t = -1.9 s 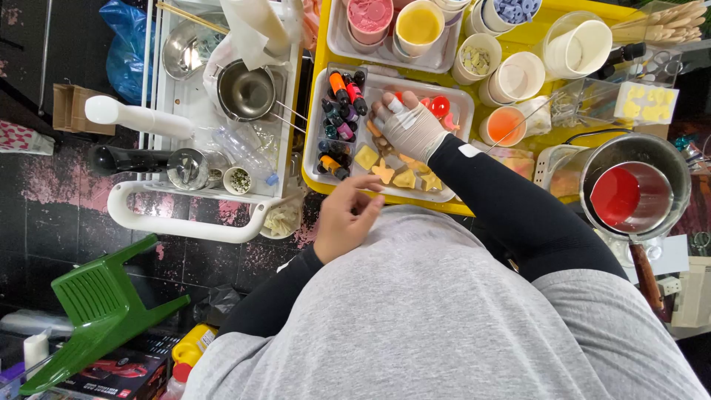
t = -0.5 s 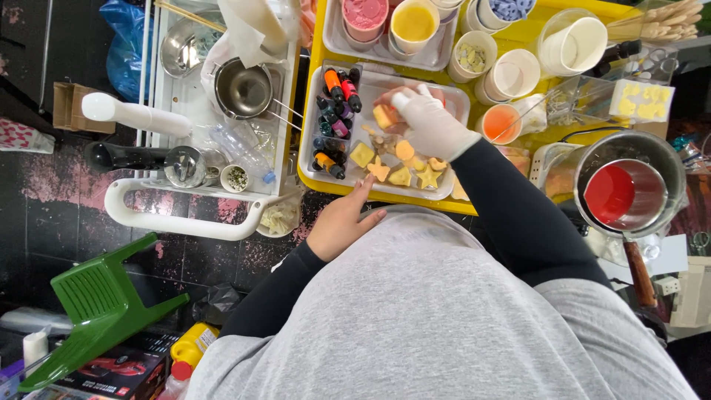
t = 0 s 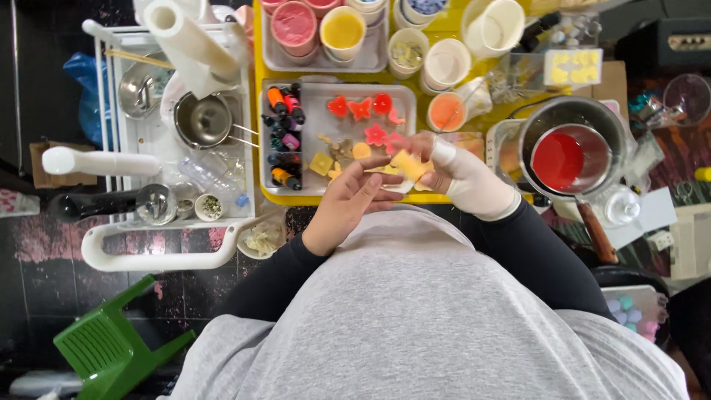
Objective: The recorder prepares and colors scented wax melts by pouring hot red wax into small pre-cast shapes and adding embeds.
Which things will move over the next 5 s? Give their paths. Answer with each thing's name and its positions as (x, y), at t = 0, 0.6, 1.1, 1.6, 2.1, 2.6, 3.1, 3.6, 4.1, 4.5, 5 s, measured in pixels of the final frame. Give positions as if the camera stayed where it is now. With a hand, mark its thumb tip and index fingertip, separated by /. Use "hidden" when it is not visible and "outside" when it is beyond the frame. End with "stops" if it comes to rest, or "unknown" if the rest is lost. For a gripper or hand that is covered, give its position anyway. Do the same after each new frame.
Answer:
orange square wax melt: (408, 167) (501, 216) (533, 214) (524, 219) (526, 212) (532, 216) (528, 205) (526, 206) (520, 202) (516, 201) (511, 191)
small steel pouring pot with wooden handle: (570, 160) (570, 160) (570, 160) (570, 160) (570, 160) (564, 167) (572, 172) (578, 173) (581, 174) (585, 170) (589, 164)
left hand: (376, 176)/(389, 160) (488, 238)/(499, 168) (523, 222)/(533, 186) (517, 242)/(526, 197) (519, 233)/(522, 191) (527, 238)/(535, 195) (522, 221)/(522, 185) (521, 222)/(524, 187) (515, 220)/(513, 183) (516, 224)/(509, 181) (511, 210)/(505, 177)
right hand: (416, 181)/(398, 149) (510, 246)/(543, 187) (540, 244)/(570, 210) (629, 205)/(636, 211) (623, 220)/(615, 218) (592, 226)/(564, 230) (598, 233)/(581, 243) (615, 240)/(595, 252) (624, 243)/(604, 255) (626, 241)/(607, 253) (632, 234)/(612, 246)

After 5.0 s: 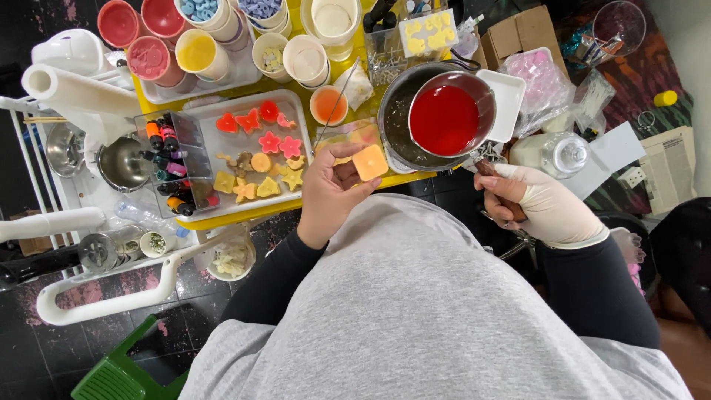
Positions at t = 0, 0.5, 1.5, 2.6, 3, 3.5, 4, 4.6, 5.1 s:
orange square wax melt: (370, 162) (391, 146) (381, 144) (373, 149) stops
small steel pouring pot with wooden handle: (452, 114) (468, 92) (431, 85) (409, 91) (407, 89) (406, 88) (406, 87) (406, 87) (402, 91)
left hand: (374, 181)/(360, 149) (398, 165)/(380, 134) (390, 162)/(360, 112) (385, 168)/(351, 116) (384, 168)/(350, 116) (386, 165)/(351, 114) (385, 164)/(350, 113) (384, 166)/(349, 114) (381, 170)/(345, 116)
right hand: (489, 175)/(479, 191) (510, 167)/(494, 185) (480, 175)/(463, 188) (462, 179)/(455, 185) stops

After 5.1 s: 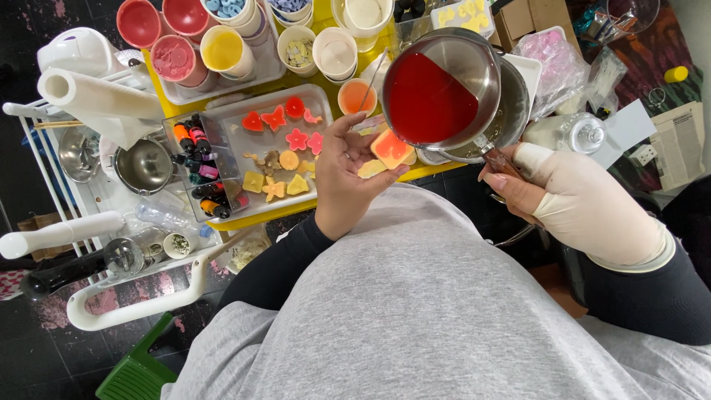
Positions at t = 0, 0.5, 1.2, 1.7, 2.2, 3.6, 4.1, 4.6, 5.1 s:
orange square wax melt: (392, 148) (381, 158) (364, 161) (359, 161) (360, 160) (363, 159) (363, 160) (364, 163) (365, 166)
small steel pouring pot with wooden handle: (442, 89) (434, 101) (422, 106) (412, 109) (408, 105) (407, 104) (414, 104) (438, 97) (467, 96)
left hand: (402, 168)/(364, 113) (394, 175)/(356, 121) (378, 181)/(336, 131) (373, 179)/(328, 133) (375, 178)/(328, 132) (379, 176)/(335, 127) (377, 179)/(333, 129) (375, 183)/(331, 130) (375, 187)/(329, 131)
right hand: (488, 178)/(480, 177) (497, 174)/(481, 191) (481, 177)/(469, 193) (467, 184)/(456, 193) (462, 189)/(449, 184) (463, 191)/(452, 183) (470, 178)/(459, 194) (488, 170)/(480, 187) (529, 174)/(510, 189)

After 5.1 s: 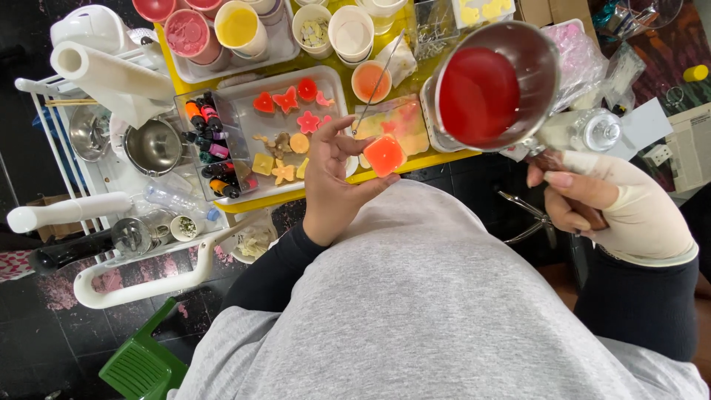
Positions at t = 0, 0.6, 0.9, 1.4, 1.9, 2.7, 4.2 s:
orange square wax melt: (384, 156) (385, 156) (387, 158) (384, 156) (385, 156) (377, 156) (318, 173)
small steel pouring pot with wooden handle: (495, 86) (517, 97) (510, 98) (501, 102) (496, 104) stops
left hand: (393, 177)/(350, 118) (393, 179)/(352, 118) (394, 181)/(353, 118) (390, 179)/(349, 117) (390, 179)/(350, 116) (383, 179)/(341, 117) (330, 194)/(278, 142)
right hand: (558, 169)/(534, 184) (552, 165)/(533, 176) (542, 162)/(527, 173) (528, 160)/(513, 172) (528, 161)/(513, 174) (527, 162)/(510, 180) (366, 125)/(358, 117)

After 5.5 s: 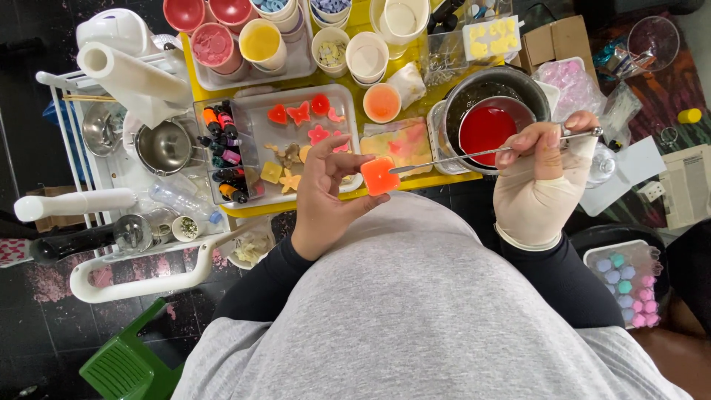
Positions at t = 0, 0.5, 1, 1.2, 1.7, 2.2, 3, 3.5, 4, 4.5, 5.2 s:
long thin metal stirrer: (495, 151) (490, 141) (493, 140) (498, 140) (499, 139) (501, 137) (503, 136) (510, 143) (504, 135) stops
right hand: (553, 136)/(562, 132) (546, 123)/(551, 123) (548, 122)/(553, 124) (556, 121)/(563, 123) (557, 120)/(563, 121) (560, 117)/(565, 120) (564, 116)/(567, 118) (566, 126)/(569, 131) (563, 112)/(563, 122) stops

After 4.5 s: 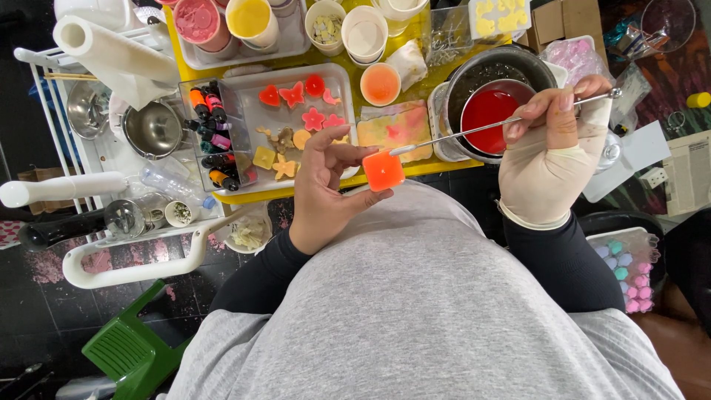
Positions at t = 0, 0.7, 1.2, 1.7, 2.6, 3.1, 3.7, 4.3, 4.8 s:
orange square wax melt: (382, 171) (380, 170) (374, 170) (364, 170) (368, 176) (386, 170) (411, 170) (419, 179) (417, 179)
long thin metal stirrer: (504, 122) (503, 121) (495, 116) (541, 122) (525, 129) (545, 120) (584, 118) (531, 127) (513, 129)
left hand: (387, 194)/(350, 128) (383, 193)/(344, 129) (379, 195)/(339, 131) (369, 195)/(326, 131) (373, 196)/(333, 135) (390, 192)/(353, 131) (416, 192)/(377, 131) (427, 201)/(385, 145) (425, 202)/(382, 144)
right hand: (567, 98)/(567, 106) (566, 96)/(567, 107) (553, 91)/(555, 99) (654, 128)/(638, 114) (550, 130)/(531, 131) (577, 120)/(559, 128) (665, 117)/(638, 117) (573, 130)/(559, 135) (543, 140)/(556, 121)

